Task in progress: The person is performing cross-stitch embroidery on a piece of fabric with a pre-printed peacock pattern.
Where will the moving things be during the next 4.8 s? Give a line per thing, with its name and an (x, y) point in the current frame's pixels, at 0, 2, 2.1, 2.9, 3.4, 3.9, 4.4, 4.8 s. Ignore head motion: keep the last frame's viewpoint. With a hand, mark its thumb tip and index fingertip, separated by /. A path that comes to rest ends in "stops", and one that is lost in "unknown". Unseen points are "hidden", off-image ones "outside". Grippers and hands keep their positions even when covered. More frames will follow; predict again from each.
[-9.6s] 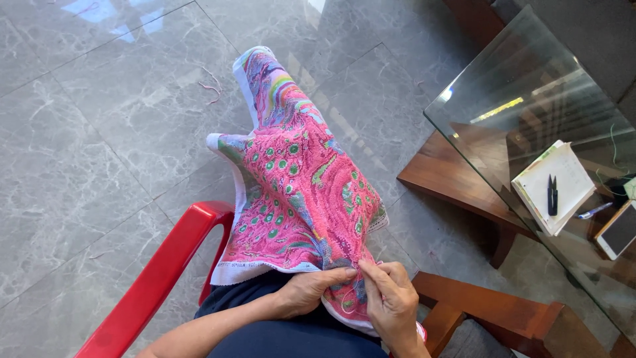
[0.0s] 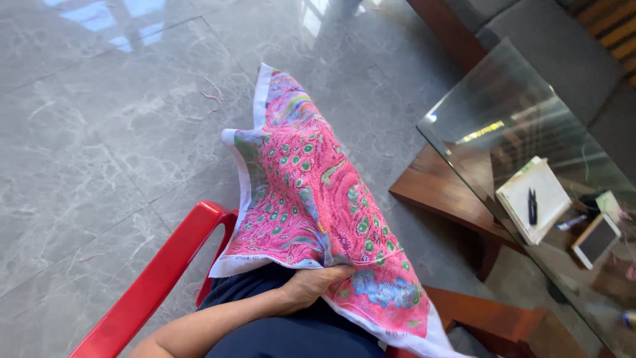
pink peacock-pattern cross-stitch fabric: (312, 194) (303, 196) (301, 196) (295, 192) (303, 193) stops
needle with pink thread: (383, 259) (418, 337) (417, 324) (409, 219) (421, 262) (354, 261) stops
left hand: (351, 266)/(359, 254) (336, 273)/(338, 269) (336, 275)/(337, 269) (329, 260)/(335, 257) (350, 267)/(359, 262) (345, 263)/(352, 260) stops
right hand: (385, 326)/(398, 277) outside (448, 293)/(455, 279) (448, 201)/(444, 206) (464, 263)/(491, 268) (358, 273)/(357, 261) (357, 271)/(356, 259) (360, 269)/(355, 259)

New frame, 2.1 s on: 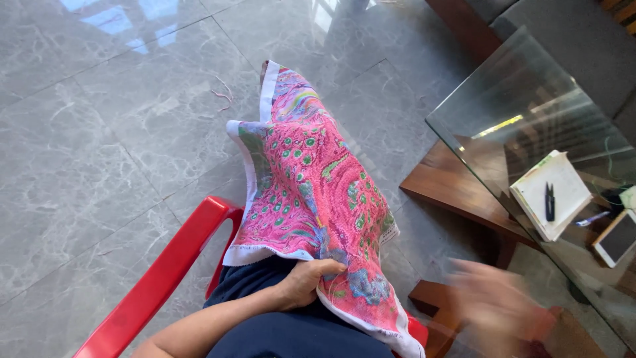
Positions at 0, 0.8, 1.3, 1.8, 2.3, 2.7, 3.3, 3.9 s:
needle with pink thread: (428, 318) (420, 211) (432, 254) (364, 253) (361, 254) stops
left hand: (345, 268)/(347, 262) (338, 252)/(345, 250) (360, 259)/(369, 255) (354, 255)/(362, 252) (353, 255)/(361, 250) (356, 257)/(359, 249) (348, 256)/(355, 255) (350, 256)/(357, 255)
right hand: (460, 285)/(468, 271) (460, 192)/(456, 198) (476, 256)/(505, 260) (367, 265)/(367, 253) (367, 262)/(365, 251) (369, 260)/(365, 251) (363, 258)/(358, 253) (360, 258)/(358, 253)

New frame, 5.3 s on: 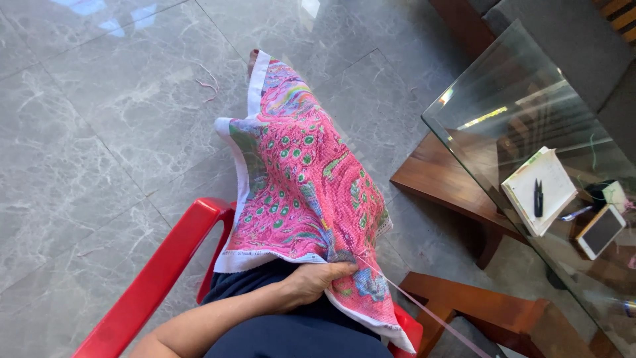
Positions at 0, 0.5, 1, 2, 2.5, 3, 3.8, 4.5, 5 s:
needle with pink thread: hidden hidden hidden (368, 253) (367, 255) (365, 255) (352, 257) (356, 255) (391, 294)
left hand: (357, 265)/(363, 259) (358, 256)/(360, 246) (357, 261)/(363, 253) (349, 267)/(355, 260) (348, 268)/(354, 263) (348, 266)/(355, 258) (346, 259)/(355, 255) (355, 270)/(360, 264) (355, 266)/(358, 257)

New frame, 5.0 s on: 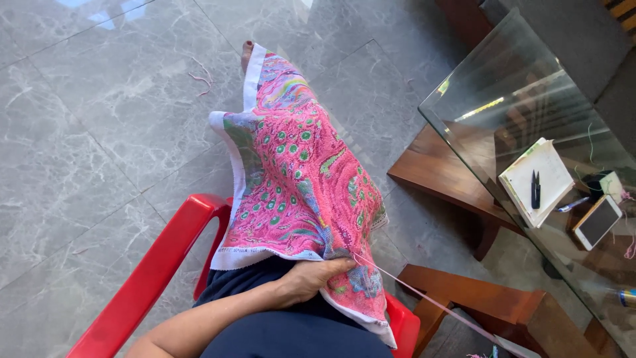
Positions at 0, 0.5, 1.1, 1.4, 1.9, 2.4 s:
needle with pink thread: (392, 289) (424, 323) (372, 270) (412, 301) (409, 255) (353, 256)
left hand: (355, 260)/(358, 251) (353, 255)/(354, 247) (348, 259)/(351, 254) (350, 260)/(351, 250) (344, 253)/(349, 246) (345, 261)/(352, 256)

